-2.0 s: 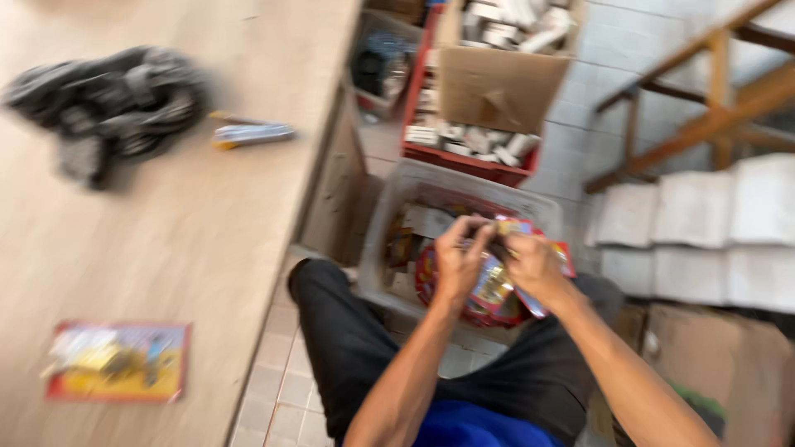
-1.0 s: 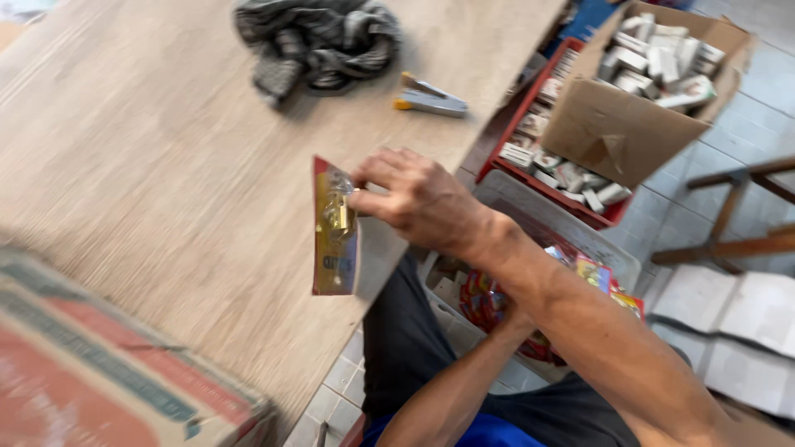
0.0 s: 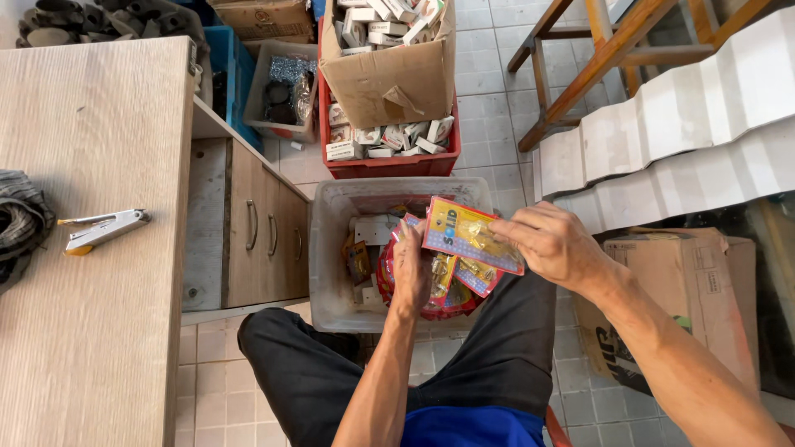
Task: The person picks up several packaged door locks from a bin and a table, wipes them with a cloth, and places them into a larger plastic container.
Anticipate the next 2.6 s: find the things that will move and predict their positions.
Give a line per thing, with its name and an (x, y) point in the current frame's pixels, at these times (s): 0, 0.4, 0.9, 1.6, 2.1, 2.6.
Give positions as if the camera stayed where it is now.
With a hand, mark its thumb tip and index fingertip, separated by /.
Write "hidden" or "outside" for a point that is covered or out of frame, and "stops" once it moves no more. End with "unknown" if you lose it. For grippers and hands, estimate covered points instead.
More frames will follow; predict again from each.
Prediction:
yellow and red carded door lock: (473, 235) (481, 242) (464, 252) (468, 257) (444, 248) (436, 246)
bunch of red-edged packaged locks: (437, 278) (444, 272) (438, 271) (447, 270) (455, 264) (452, 255)
left hand: (409, 231)/(453, 235) (438, 237)/(444, 264) (420, 240)/(440, 257) (438, 235)/(440, 227) (449, 219)/(445, 228) (422, 222)/(424, 229)
right hand: (503, 239)/(491, 233) (513, 253)/(493, 242) (490, 259)/(477, 253) (485, 264)/(476, 256) (409, 281)/(412, 275) (400, 275)/(401, 268)

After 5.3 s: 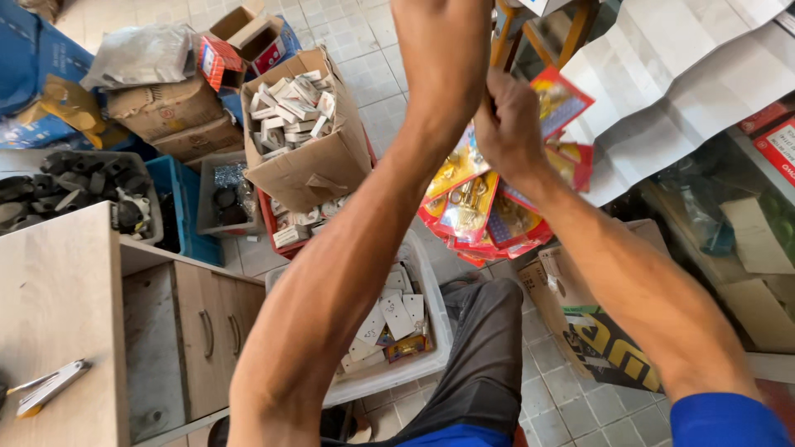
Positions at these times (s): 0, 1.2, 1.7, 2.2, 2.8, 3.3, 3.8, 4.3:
bunch of red-edged packaged locks: (499, 186) (470, 243) (476, 248) (467, 260) (463, 259) (451, 256) stops
large translucent plastic bin: (366, 320) (366, 320) (366, 320) (342, 325) (343, 322) (343, 321) (345, 317) (337, 325)
right hand: (483, 96)/(492, 121) (500, 220)/(493, 225) (506, 241)/(506, 247) (512, 272)/(510, 282) (528, 304)/(530, 314) (550, 310)/(581, 316) (239, 343)/(241, 347) outside

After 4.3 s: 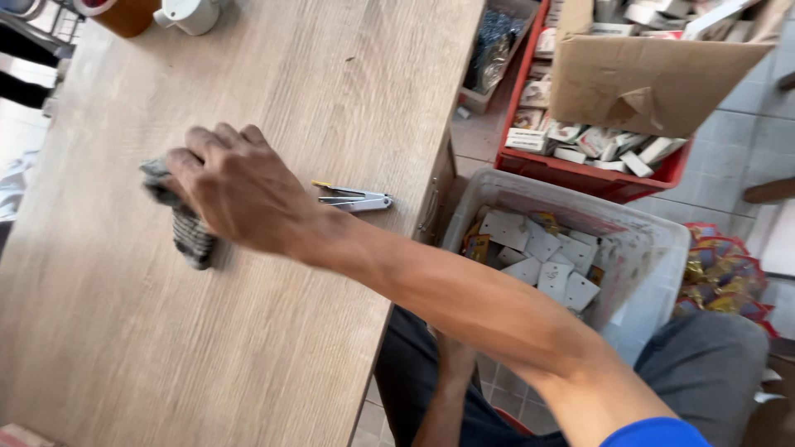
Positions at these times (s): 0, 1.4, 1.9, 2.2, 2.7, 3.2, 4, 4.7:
large translucent plastic bin: (559, 286) (527, 267) stops
grey checked cloth: (186, 214) (632, 375) (587, 295) (570, 268) (594, 270) (528, 365) (631, 324) (603, 316)
yellow and red carded door lock: (553, 281) (533, 283) (547, 292) (557, 351) (498, 336) (471, 284) (519, 366) (271, 329)
left hand: (459, 308)/(457, 297) (533, 284)/(508, 276) (540, 285)/(557, 291) (532, 302)/(561, 307) (479, 309)/(489, 307) (427, 270)/(466, 248) (488, 312)/(524, 333) (241, 300)/(227, 307)
right hand: (181, 186)/(212, 194) (658, 371)/(654, 372) (574, 328)/(583, 305) (564, 277)/(566, 256) (608, 264)/(604, 245) (508, 417)/(525, 368) (642, 353)/(625, 360) (625, 289)/(604, 263)

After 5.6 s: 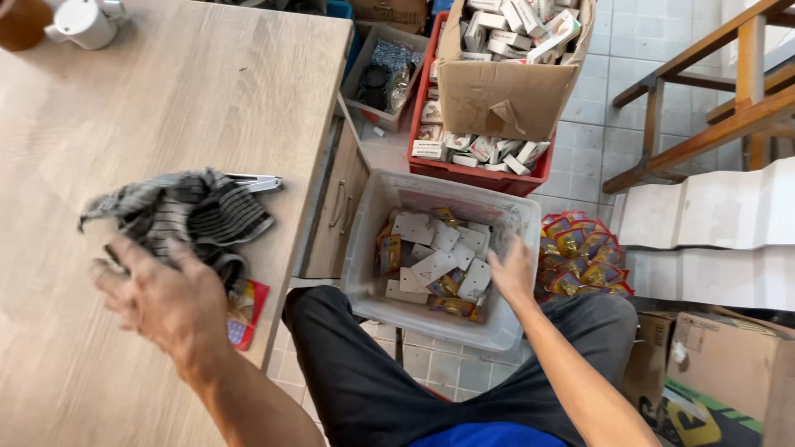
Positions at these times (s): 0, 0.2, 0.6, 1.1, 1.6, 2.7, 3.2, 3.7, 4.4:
large translucent plastic bin: (441, 258) (440, 258) (442, 246) (533, 210) (508, 270) (509, 303) (518, 295) (511, 290) (511, 290)
grey checked cloth: (184, 221) (174, 216) (174, 216) (174, 216) (174, 216) (174, 216) (174, 216) (174, 216) (106, 248)
left hand: (176, 248)/(112, 243) (208, 242)/(136, 249) (241, 245)/(208, 248) (235, 233)/(206, 242) (240, 307)/(215, 313) (246, 341)/(241, 378) (225, 381)/(250, 345) (182, 286)/(160, 290) (50, 233)/(80, 225)
right hand: (479, 250)/(502, 234) (502, 297)/(521, 293) (520, 292)/(520, 281) (670, 303)/(667, 286) (720, 396)/(717, 388) (739, 358)/(721, 345) (766, 389)/(770, 375) (612, 338)/(619, 254) (484, 341)/(469, 254)

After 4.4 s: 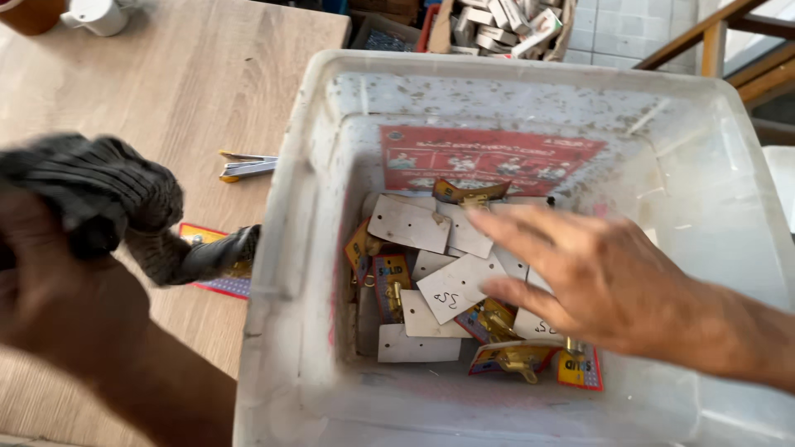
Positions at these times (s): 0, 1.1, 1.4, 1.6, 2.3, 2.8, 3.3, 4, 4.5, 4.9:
grey checked cloth: (106, 199) (649, 146) (611, 163) (576, 197) (558, 157) (507, 172) (582, 118) (581, 236) (540, 194) (650, 167)
carded door lock marked 55 on the back: (460, 287) (449, 278) (467, 248) (521, 241) (576, 234) (527, 148) (548, 168) (562, 224) (531, 115) (518, 106)
left hand: (41, 184)/(72, 181) (484, 320)/(471, 261) (491, 249)/(481, 256) (510, 197)/(516, 224) (562, 124)/(585, 210) (478, 110)/(537, 168) (534, 96)/(560, 146) (577, 204)/(537, 249) (501, 78)/(525, 111) (482, 58)/(503, 87)
right hand: (491, 304)/(475, 219) (679, 112)/(694, 79) (630, 146)/(630, 110) (575, 218)/(582, 147) (589, 216)/(574, 206) (544, 260)/(522, 223) (553, 214)/(601, 127) (607, 156)/(606, 113) (573, 202)/(618, 108) (724, 121)/(752, 58)

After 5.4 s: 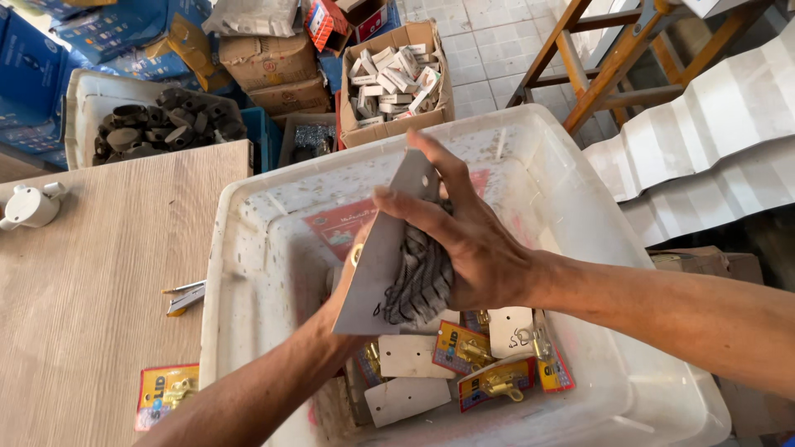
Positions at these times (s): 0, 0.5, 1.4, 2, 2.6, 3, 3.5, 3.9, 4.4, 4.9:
grey checked cloth: (420, 273) (474, 202) (204, 326) (220, 314) (176, 329) (395, 272) (423, 285) (455, 278) (412, 229) (358, 213)
carded door lock marked 55 on the back: (388, 248) (419, 259) (55, 374) (171, 341) stops
carded door lock with white back: hidden hidden (411, 311) (411, 311) (411, 311) (411, 311) (411, 311) (425, 322) (377, 223) (327, 215)
left hand: (407, 210)/(420, 209) (385, 247)/(447, 209) (90, 374)/(40, 363) (256, 345)/(115, 383) (228, 378)/(196, 364) (212, 288)/(181, 243) (415, 270)/(402, 256) (414, 239)/(397, 222) (374, 190)/(362, 183) (316, 177)/(330, 160)
right hand: (394, 319)/(385, 212) (469, 203)/(448, 156) (190, 334)/(150, 312) (181, 350)/(172, 333) (164, 320)/(137, 323) (402, 249)/(412, 254) (413, 301)/(418, 302) (419, 320)/(419, 317) (412, 235)/(406, 229) (318, 198)/(334, 201)

